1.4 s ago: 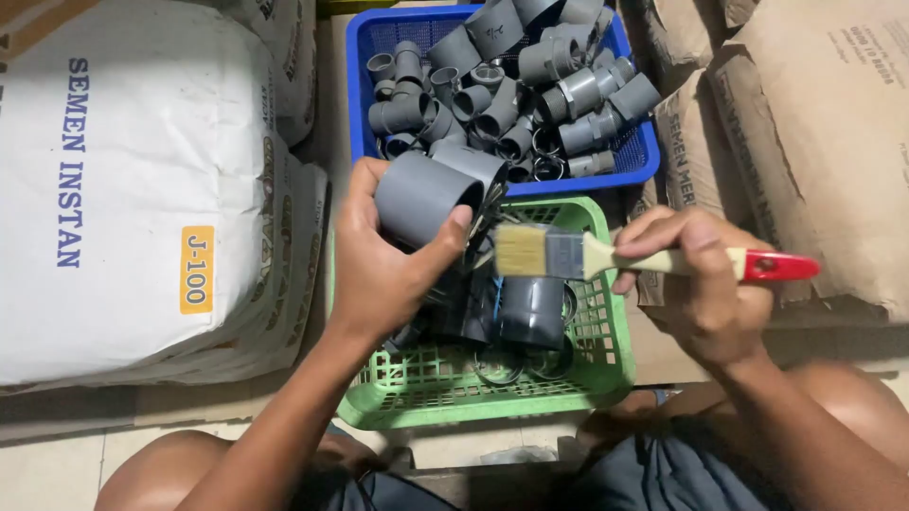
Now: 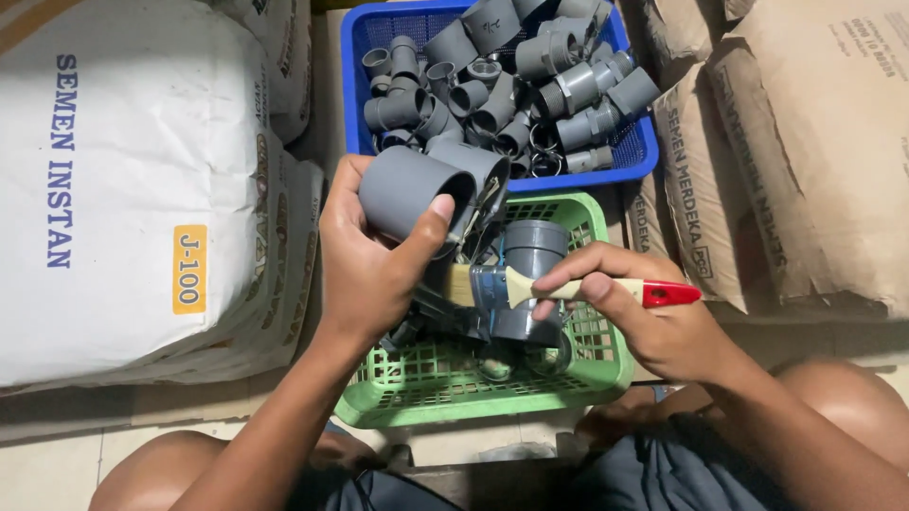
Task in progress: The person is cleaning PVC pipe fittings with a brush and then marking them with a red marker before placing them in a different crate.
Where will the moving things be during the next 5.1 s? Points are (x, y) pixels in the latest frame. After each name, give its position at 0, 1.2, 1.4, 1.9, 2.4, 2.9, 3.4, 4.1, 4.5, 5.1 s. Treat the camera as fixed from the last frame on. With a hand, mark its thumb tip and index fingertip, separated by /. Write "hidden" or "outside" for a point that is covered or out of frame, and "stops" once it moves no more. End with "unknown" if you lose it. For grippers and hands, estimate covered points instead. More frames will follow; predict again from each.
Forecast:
paintbrush with cream and red handle: (568, 290) (593, 266) (639, 276) (559, 304) (605, 289) (599, 303) (564, 283) (586, 289) (613, 279) (598, 274)
tied bundle of gray PVC couplings: (433, 220) (418, 230) (415, 231) (420, 232) (411, 210) (409, 199) (408, 198) (433, 218) (433, 214) (417, 214)
left hand: (446, 202)/(404, 187) (356, 165)/(345, 161) (345, 159)/(339, 157) (345, 154)/(336, 156) (297, 140)/(270, 110) (295, 136)/(289, 148) (287, 137)/(275, 145) (377, 169)/(365, 175) (384, 163)/(375, 173) (378, 160)/(363, 175)
right hand: (583, 279)/(537, 287) (600, 254)/(558, 264) (693, 222)/(633, 275) (560, 294)/(527, 305) (612, 258)/(576, 290) (607, 267)/(578, 309) (561, 269)/(542, 289) (599, 266)/(557, 287) (609, 241)/(585, 283) (583, 278)/(571, 274)

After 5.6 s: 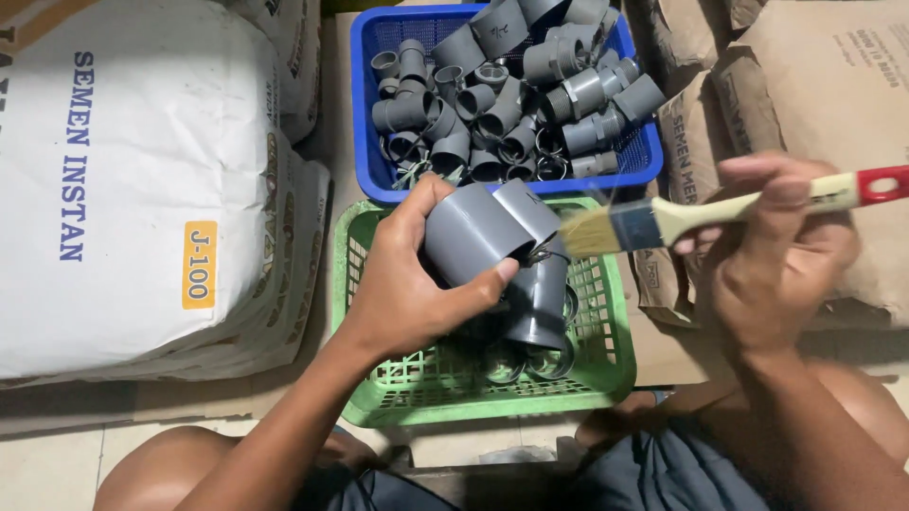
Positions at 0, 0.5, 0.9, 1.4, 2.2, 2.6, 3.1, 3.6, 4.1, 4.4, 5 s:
paintbrush with cream and red handle: (731, 212) (541, 226) (533, 231) (538, 229) (559, 227) (464, 193) (465, 203) (458, 237) (455, 246) (475, 260) (483, 261)
tied bundle of gray PVC couplings: (487, 241) (518, 286) (520, 292) (529, 310) (542, 326) (582, 275) (597, 269) (599, 275) (605, 288) (605, 295) (616, 293)
left hand: (509, 273)/(467, 226) (558, 329)/(520, 265) (550, 322)/(519, 275) (542, 277)/(560, 236) (575, 257)/(605, 252) (400, 169)/(389, 166) (455, 174)/(462, 172) (457, 218)/(478, 230) (462, 233)/(473, 243) (478, 240)/(495, 257) (480, 232)/(500, 257)
right hand: (790, 189)/(739, 177) (572, 263)/(536, 222) (547, 283)/(526, 227) (546, 280)/(544, 221) (587, 265)/(570, 236) (636, 249)/(619, 186) (612, 237)/(628, 173) (612, 256)/(632, 193) (622, 277)/(631, 217) (622, 289)/(623, 233) (632, 277)/(639, 219)

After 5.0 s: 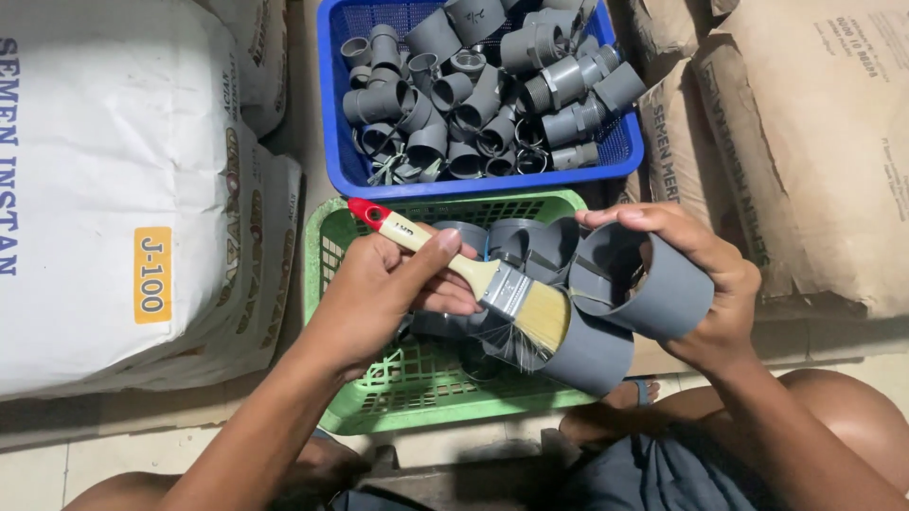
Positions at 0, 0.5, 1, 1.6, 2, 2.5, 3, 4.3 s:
paintbrush with cream and red handle: (459, 265) (449, 255) (462, 264) (424, 234) (449, 252) (405, 227) (426, 236) (407, 219)
tied bundle of gray PVC couplings: (596, 298) (585, 287) (566, 335) (585, 298) (583, 327) (615, 279) (616, 295) (630, 292)
left hand: (455, 236)/(477, 260) (468, 247)/(458, 291) (472, 248)/(481, 262) (434, 221)/(450, 230) (460, 242)/(474, 248) (426, 219)/(431, 238) (430, 221)/(444, 234) (421, 212)/(426, 234)
right hand: (612, 281)/(620, 221) (610, 287)/(609, 233) (591, 317)/(564, 257) (603, 293)/(617, 209) (614, 280)/(599, 244) (699, 222)/(691, 187) (699, 233)/(685, 203) (711, 226)/(695, 197)

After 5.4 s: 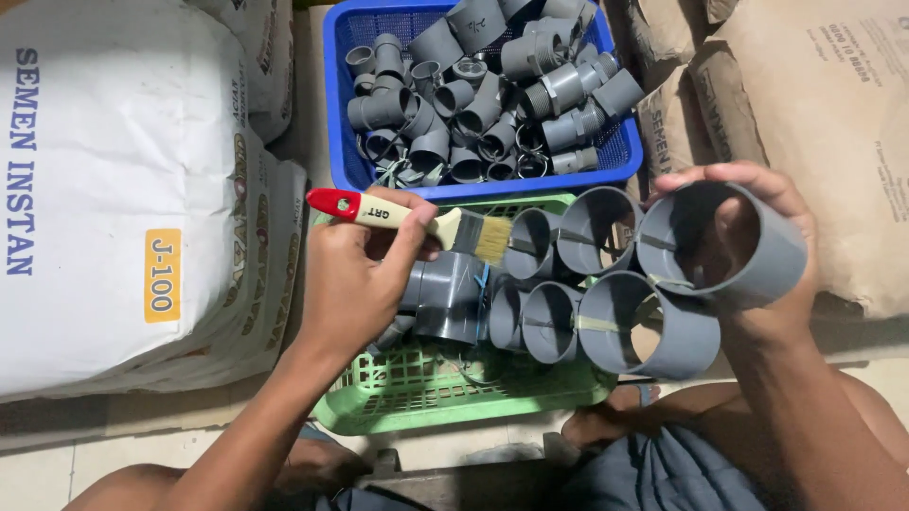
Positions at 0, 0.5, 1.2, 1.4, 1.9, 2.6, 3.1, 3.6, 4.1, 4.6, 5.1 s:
paintbrush with cream and red handle: (412, 220) (463, 265) (434, 242) (450, 257) (405, 212) (435, 234) (449, 250) (433, 239) (485, 276) (477, 274) (469, 256)
tied bundle of gray PVC couplings: (636, 280) (636, 263) (615, 240) (611, 253) (623, 249) (611, 268) (598, 267) (593, 261) (588, 272) (582, 272) (587, 265)
left hand: (426, 212)/(436, 223) (476, 256)/(482, 259) (455, 240)/(449, 244) (468, 251)/(475, 263) (410, 196)/(420, 205) (446, 222)/(453, 231) (462, 245)/(471, 258) (457, 236)/(454, 248) (504, 276)/(504, 284) (496, 270)/(499, 287) (489, 254)/(493, 262)
right hand: (714, 215)/(710, 177) (717, 182)/(706, 157) (691, 185)/(690, 159) (660, 200)/(655, 169) (672, 200)/(664, 166) (609, 276)/(618, 207) (608, 262)/(613, 208) (616, 272)/(625, 198) (599, 261)/(599, 212) (590, 254)/(588, 207) (604, 244)/(602, 196)

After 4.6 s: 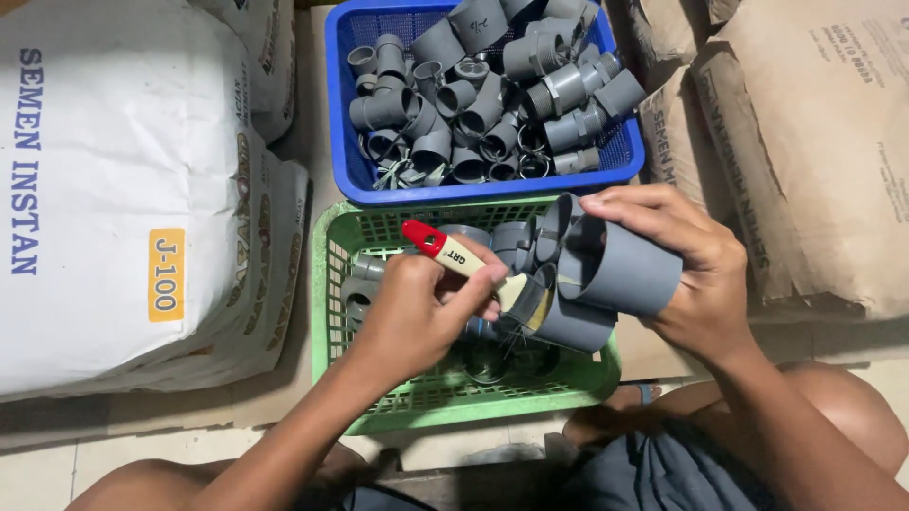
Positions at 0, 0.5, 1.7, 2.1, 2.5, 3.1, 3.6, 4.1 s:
paintbrush with cream and red handle: (480, 274) (472, 256) (470, 245) (441, 217) (436, 215) (446, 236) (440, 201) (438, 205)
tied bundle of gray PVC couplings: (585, 273) (590, 265) (596, 261) (621, 235) (613, 232) (677, 193) (673, 197) (655, 196)
left hand: (499, 271)/(503, 288) (492, 255)/(496, 262) (490, 253)/(494, 252) (450, 207)/(457, 211) (443, 208)/(449, 210) (459, 231)/(463, 235) (440, 183)/(448, 191) (434, 187)/(447, 192)
right hand: (594, 254)/(591, 207) (607, 245)/(606, 196) (611, 248)/(617, 190) (668, 224)/(674, 176) (667, 218)/(685, 172) (812, 159)/(775, 119) (786, 174)/(748, 129) (759, 183)/(706, 135)

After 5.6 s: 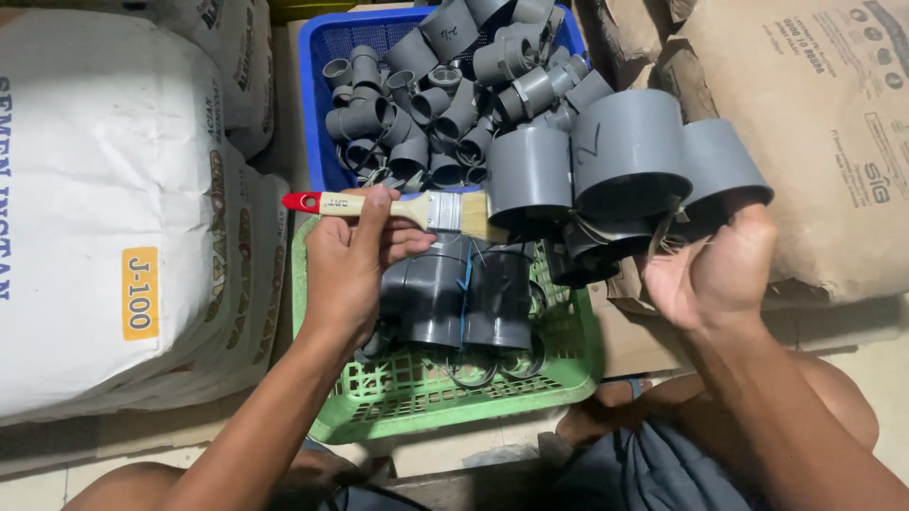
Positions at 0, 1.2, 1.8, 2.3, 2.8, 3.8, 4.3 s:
paintbrush with cream and red handle: (395, 209) (381, 195) (407, 217) (477, 287) (501, 300) (494, 305) (500, 311)
tied bundle of gray PVC couplings: (622, 185) (633, 182) (643, 163) (610, 179) (614, 180) (600, 185) (603, 178)
left hand: (384, 190)/(402, 199) (369, 176)/(387, 185) (421, 213)/(428, 212) (490, 283)/(502, 257) (488, 289)/(512, 281) (467, 316)/(509, 290) (448, 339)/(516, 308)
right hand: (717, 165)/(673, 120) (733, 159)/(678, 115) (740, 161)/(712, 109) (705, 173)/(670, 129) (710, 175)/(675, 122) (691, 164)/(657, 122) (695, 166)/(661, 118)

